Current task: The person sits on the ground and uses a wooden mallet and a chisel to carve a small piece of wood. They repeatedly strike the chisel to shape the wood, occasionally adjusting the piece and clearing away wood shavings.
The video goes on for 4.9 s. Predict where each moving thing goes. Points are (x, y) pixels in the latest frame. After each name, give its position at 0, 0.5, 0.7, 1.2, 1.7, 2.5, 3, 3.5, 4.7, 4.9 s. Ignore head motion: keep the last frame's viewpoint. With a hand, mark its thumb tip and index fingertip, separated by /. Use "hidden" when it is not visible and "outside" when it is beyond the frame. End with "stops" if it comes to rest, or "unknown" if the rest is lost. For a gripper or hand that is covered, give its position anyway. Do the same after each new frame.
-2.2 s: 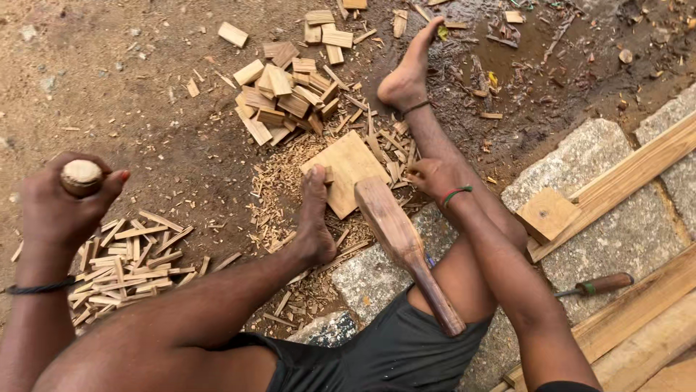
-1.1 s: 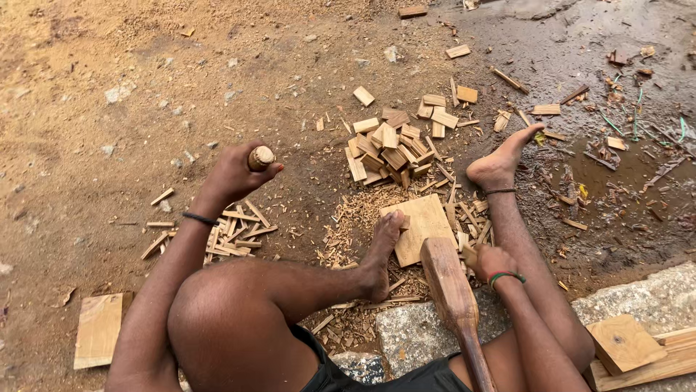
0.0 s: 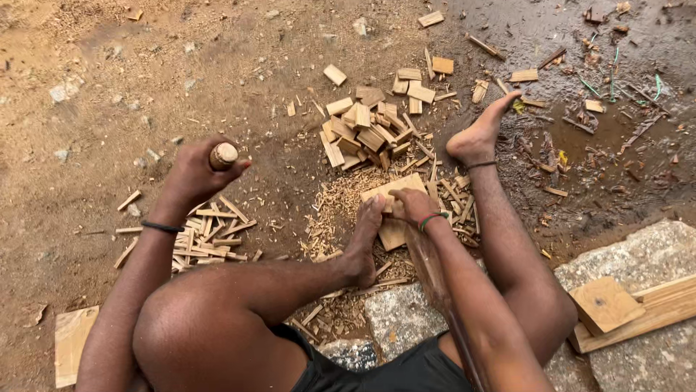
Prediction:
wide chisel with round wooden handle: (223, 157) (223, 163) (225, 164) (222, 171) (267, 123) (419, 173) (426, 190) (413, 182) stops
wooden mallet: (433, 285) (433, 285) (433, 285) (433, 285) (450, 292) (678, 326) (647, 305) (618, 281) (675, 294) (645, 257)
left hand: (248, 169)/(235, 155) (246, 171)/(233, 161) (246, 172)/(234, 161) (238, 181)/(228, 164) (283, 128)/(272, 112) (444, 185)/(431, 177) (441, 206)/(432, 197) (432, 195)/(421, 188) stops
right hand: (395, 216)/(391, 194) (394, 212)/(388, 191) (394, 211)/(387, 189) (413, 215)/(421, 191) (444, 321)/(469, 304) (557, 332)/(560, 313) (542, 328)/(553, 330) (528, 324)/(539, 326) (615, 263)/(676, 264) (577, 230)/(604, 228)

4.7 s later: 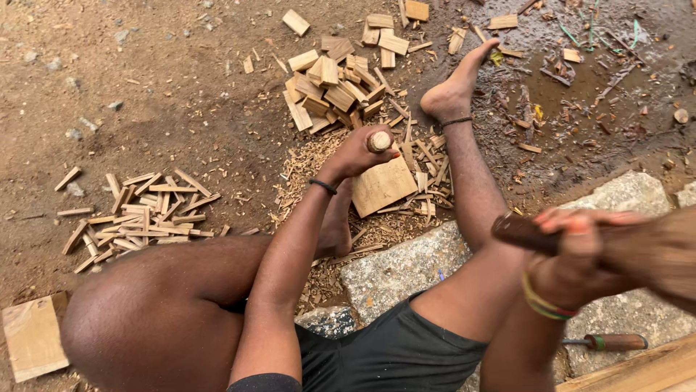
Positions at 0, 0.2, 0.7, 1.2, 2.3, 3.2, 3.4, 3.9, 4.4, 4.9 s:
wooden mallet: (636, 248) (611, 212) (446, 155) (552, 186) (490, 185) (562, 185) (585, 174) (425, 146) (436, 131) (461, 143)
right hand: (580, 218)/(637, 216) (544, 186)/(570, 182) (451, 210)/(477, 197) (477, 233)/(486, 237) (468, 240)/(505, 225) (481, 235)/(496, 238) (490, 225)/(531, 223) (447, 203)/(477, 187) (444, 202)/(471, 184) (451, 210)/(476, 193)

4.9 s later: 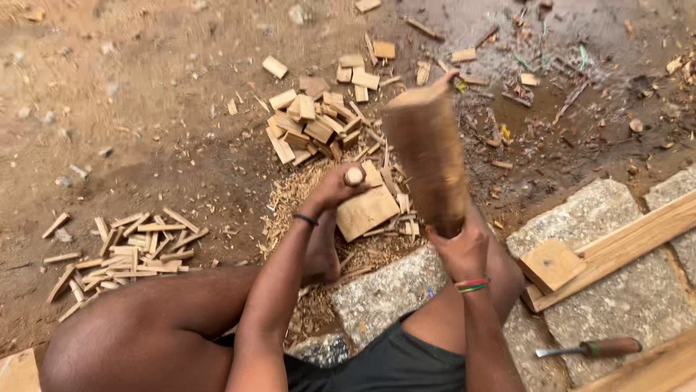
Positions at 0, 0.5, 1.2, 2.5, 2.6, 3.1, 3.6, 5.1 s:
wide chisel with round wooden handle: (353, 177) (350, 168) (352, 174) (353, 168) (353, 170) (343, 175) hidden (231, 116)
wooden mallet: (432, 163) (525, 169) (503, 174) (545, 165) (538, 159) (383, 167) (376, 189) (376, 284)
left hand: (369, 186)/(361, 181) (369, 177)/(357, 174) (371, 186)/(360, 181) (370, 180)/(359, 174) (371, 180)/(360, 174) (362, 185)/(355, 179) (360, 196)/(356, 185) (366, 171)/(360, 165)
right hand: (429, 226)/(450, 208) (459, 232)/(463, 234) (450, 239)/(463, 239) (476, 209)/(500, 205) (469, 210)/(494, 208) (423, 218)/(447, 198) (422, 241)/(442, 223) (379, 241)/(384, 239)

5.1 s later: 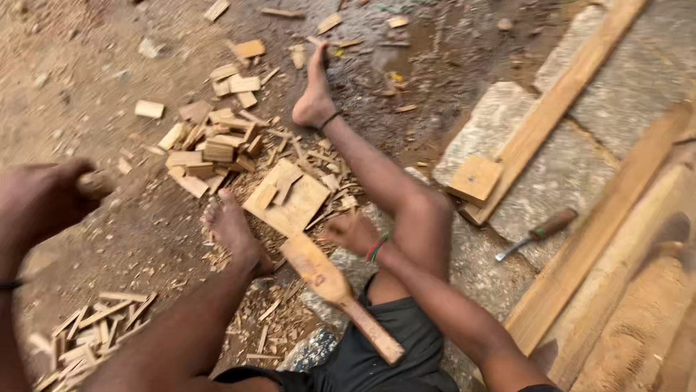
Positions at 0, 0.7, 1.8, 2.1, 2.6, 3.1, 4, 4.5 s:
wide chisel with round wooden handle: (94, 185) (194, 227) (185, 203) (167, 217) (163, 244) (162, 237) (165, 231) (166, 228)
small wooden block: (264, 196) (256, 169) (291, 222) (295, 197) (261, 103) (271, 182) stops
thin split piece of wood: (287, 184) (287, 184) (287, 184) (287, 184) (266, 110) hidden hidden hidden
left hand: (269, 182)/(262, 178) (208, 233)/(214, 211) (204, 214)/(197, 189) (188, 226)/(179, 209) (188, 246)/(182, 238) (188, 239)/(176, 237) (187, 236)/(176, 229) (187, 234)/(178, 221)
right hand: (326, 236)/(331, 231) (273, 187)/(271, 178) (325, 220)/(327, 207) (315, 203)/(319, 195) (274, 123)/(278, 119) (285, 200)/(284, 189) (288, 203)/(281, 193) (291, 201)/(284, 193)

